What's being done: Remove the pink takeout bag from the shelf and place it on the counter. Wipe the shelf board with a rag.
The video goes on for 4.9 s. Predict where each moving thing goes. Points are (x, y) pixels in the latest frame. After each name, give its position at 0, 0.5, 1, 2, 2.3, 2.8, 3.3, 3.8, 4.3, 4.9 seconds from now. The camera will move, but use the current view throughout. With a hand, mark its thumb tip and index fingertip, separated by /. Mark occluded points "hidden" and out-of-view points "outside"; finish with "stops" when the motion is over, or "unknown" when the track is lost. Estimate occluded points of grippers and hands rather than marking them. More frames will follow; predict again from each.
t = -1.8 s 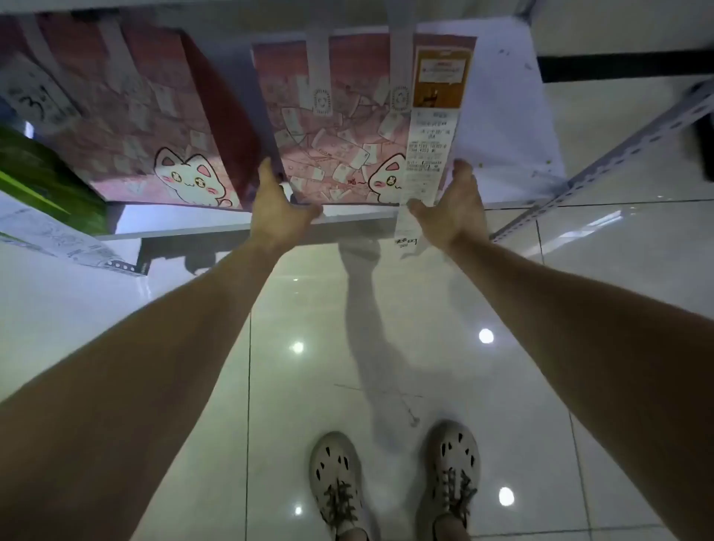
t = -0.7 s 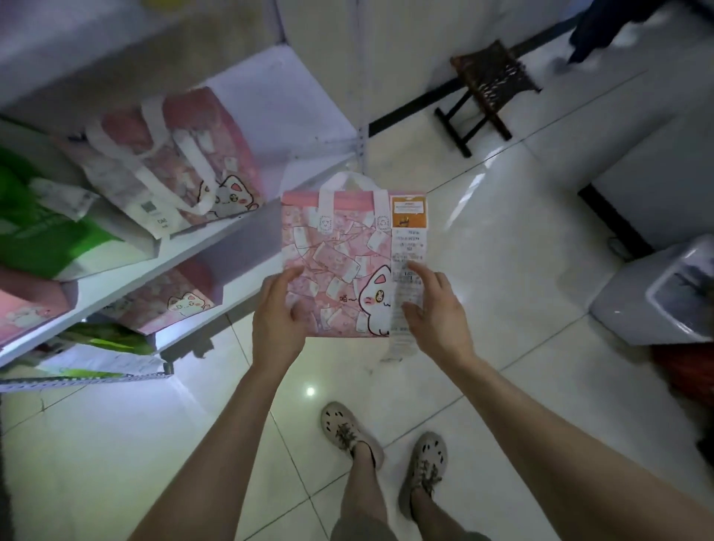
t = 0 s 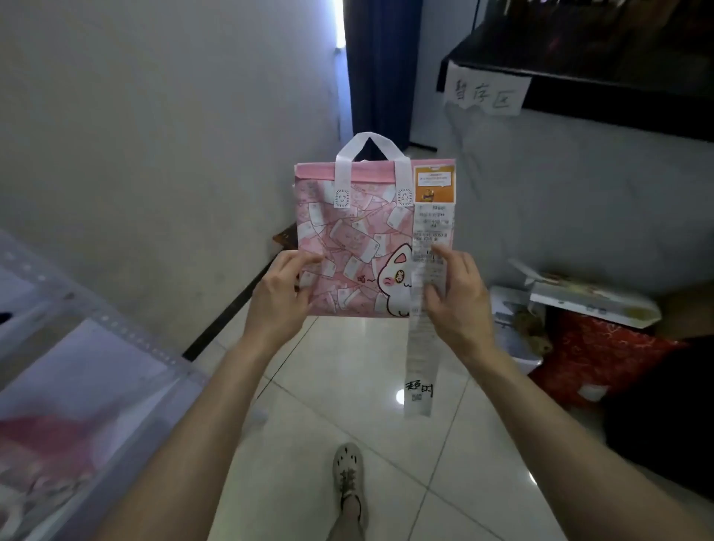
pink cat-print takeout bag with receipt: (374, 238) (486, 63) outside outside outside outside hidden hidden hidden hidden
left hand: (310, 284)/(321, 260) (409, 113)/(429, 84) (471, 22)/outside (462, 55)/(483, 30) (454, 48)/(476, 22) (356, 137)/(357, 115) (226, 185)/(209, 170) (161, 223)/(123, 222) (197, 241)/(158, 241) (166, 267)/(114, 272)
right hand: (430, 282)/(436, 246) (529, 131)/(547, 88) (588, 25)/outside (553, 55)/(575, 19) (563, 50)/(592, 18) (410, 130)/(411, 114) (257, 156)/(247, 146) (174, 190)/(150, 188) (188, 200)/(158, 208) (144, 226)/(100, 236)

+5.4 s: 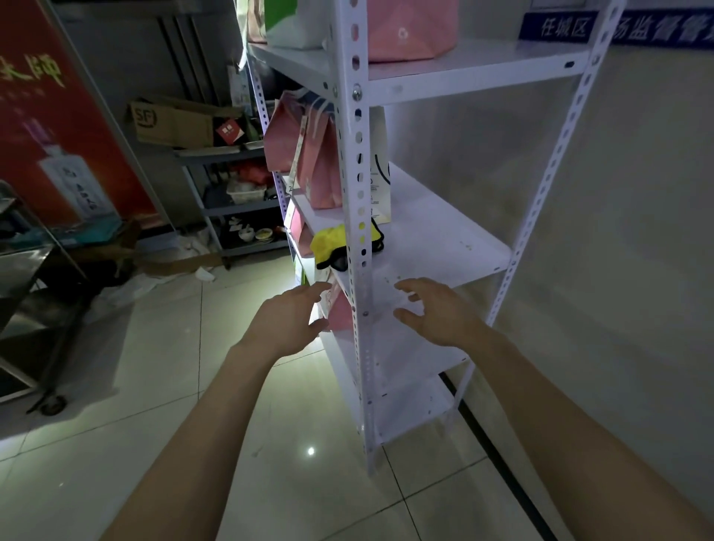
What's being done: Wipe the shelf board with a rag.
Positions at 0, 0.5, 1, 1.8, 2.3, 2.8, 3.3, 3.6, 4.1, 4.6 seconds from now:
yellow rag with black trim: (343, 243) (343, 244) (331, 250) (362, 263) (401, 248) (388, 275) (340, 254) (342, 264) (328, 255) (366, 277)
left hand: (327, 317)/(329, 280) (319, 288)/(308, 258) (334, 273)/(315, 254) (349, 180)/(310, 169) (350, 183)/(314, 166) (345, 178)/(319, 177) (353, 162)/(350, 197) (351, 161)/(338, 205) (352, 159)/(339, 204) (347, 151)/(327, 173)
right hand: (395, 311)/(397, 284) (351, 239)/(342, 221) (335, 254)/(330, 240) (361, 270)/(353, 259) (401, 253)/(396, 242) (396, 286)/(380, 277) (345, 256)/(331, 251) (348, 270)/(335, 264) (333, 258)/(320, 254) (377, 285)/(357, 283)

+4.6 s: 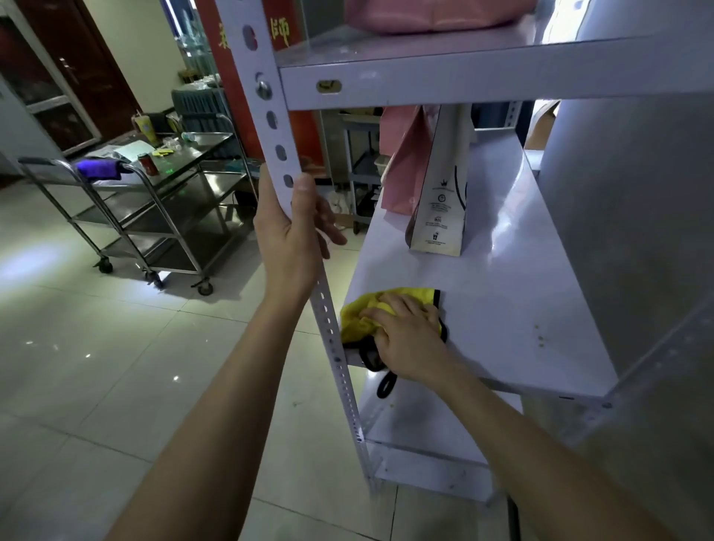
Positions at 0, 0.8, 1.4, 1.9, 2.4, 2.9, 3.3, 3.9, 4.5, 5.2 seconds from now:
yellow rag with black trim: (385, 315) (374, 274) (400, 321) (520, 338) (512, 268) (527, 261) (543, 348) (553, 312) (453, 306) (499, 351)
left hand: (299, 168)/(308, 187) (300, 176)/(305, 190) (318, 210)/(276, 183) (443, 313)/(427, 293) (437, 314)/(422, 300) (438, 313)/(421, 301) (435, 313)/(420, 301) (432, 309)/(422, 299) (371, 358)/(374, 356) (338, 355)/(345, 343)
right hand: (381, 332)/(366, 317) (367, 281)/(356, 268) (394, 339)/(383, 315) (507, 353)/(501, 329) (497, 273)/(500, 261) (516, 268)/(514, 252) (526, 365)/(523, 343) (534, 319)/(534, 303) (446, 316)/(446, 298) (473, 375)/(493, 335)

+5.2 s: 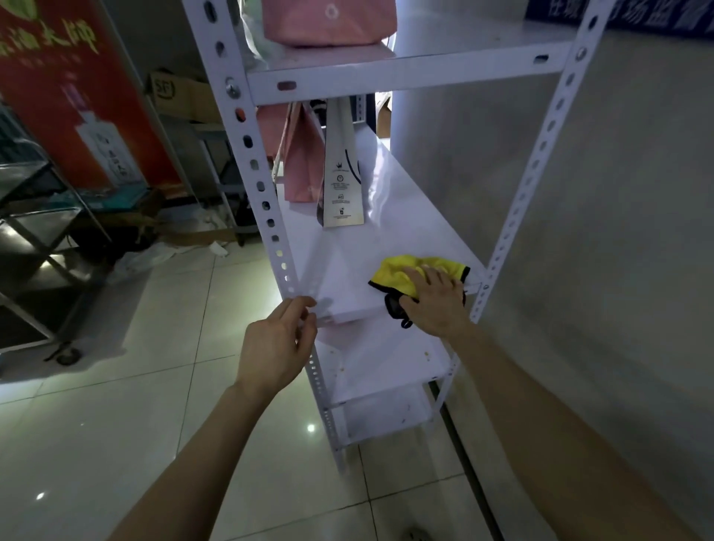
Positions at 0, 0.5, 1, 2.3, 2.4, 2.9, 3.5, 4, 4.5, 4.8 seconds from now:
yellow rag with black trim: (416, 277) (427, 270) outside (472, 32) (459, 32) (471, 26) (459, 23) (462, 31) (350, 47) (380, 28)
left hand: (308, 313)/(309, 304) (328, 254)/(328, 235) outside outside outside outside outside outside outside outside
right hand: (405, 300)/(409, 268) (434, 284)/(427, 264) outside (461, 24)/(454, 29) (442, 12)/(440, 17) (445, 24)/(449, 22) (434, 14)/(443, 15) (424, 30)/(430, 23) (333, 65)/(324, 33) outside/(315, 16)

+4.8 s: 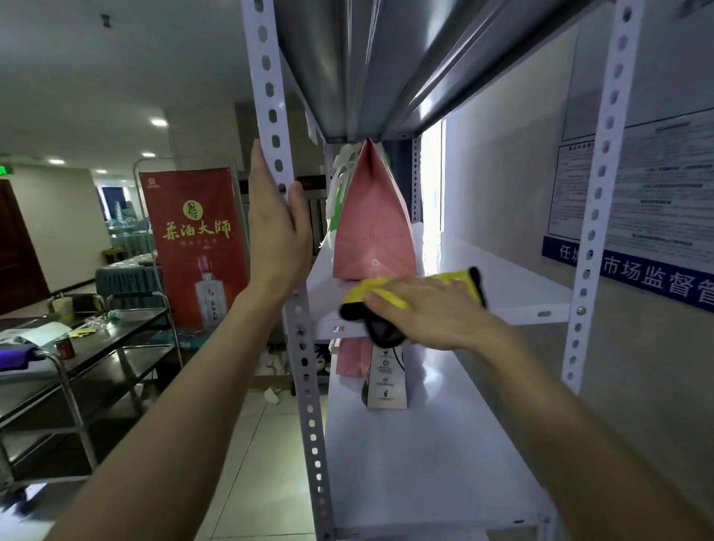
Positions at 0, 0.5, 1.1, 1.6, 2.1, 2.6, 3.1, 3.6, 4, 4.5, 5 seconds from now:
yellow rag with black trim: (407, 297) (461, 302) (458, 265) (486, 286) (513, 327) outside outside outside outside outside outside
left hand: (292, 180)/(252, 140) (293, 180)/(255, 137) (292, 181)/(257, 142) (287, 222)/(251, 191) (294, 492)/(296, 471) outside outside outside stops
right hand: (366, 289)/(365, 280) (432, 300)/(430, 282) (456, 266)/(471, 278) (469, 276)/(471, 274) (497, 359)/(513, 336) outside outside outside outside outside outside

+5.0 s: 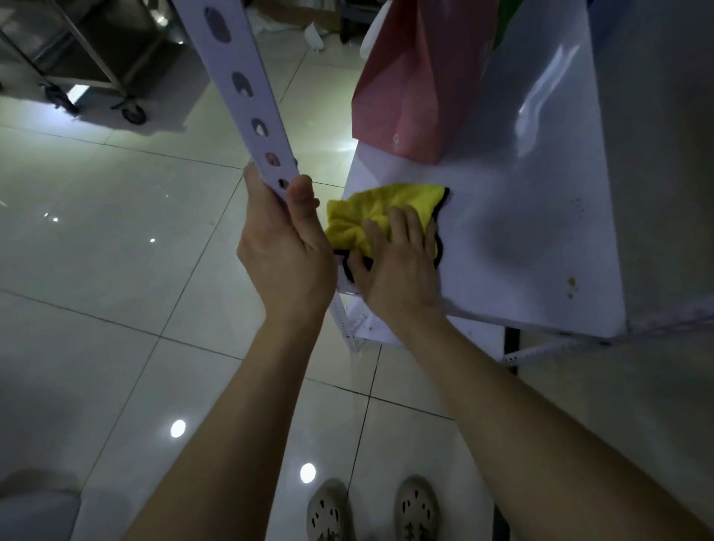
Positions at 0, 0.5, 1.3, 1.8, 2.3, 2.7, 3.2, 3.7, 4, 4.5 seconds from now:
yellow rag with black trim: (385, 221) (549, 283) (556, 251) (556, 252) (565, 179) (547, 282) (376, 224) (502, 276) (438, 361) (406, 320)
left hand: (290, 174)/(287, 172) (457, 246)/(442, 228) (449, 236)/(426, 215) (446, 234)/(426, 215) (446, 234)/(427, 215) (443, 239)/(429, 214) (320, 353)/(315, 329) (358, 330)/(321, 301) (355, 328)/(313, 302) (347, 310)/(336, 299)
right hand: (360, 250)/(373, 227) (523, 309)/(534, 285) (523, 267)/(536, 242) (523, 279)/(540, 256) (531, 188)/(544, 175) (514, 300)/(526, 278) (350, 248)/(352, 230) (460, 302)/(478, 278) (424, 397)/(426, 372) (395, 335)/(401, 320)

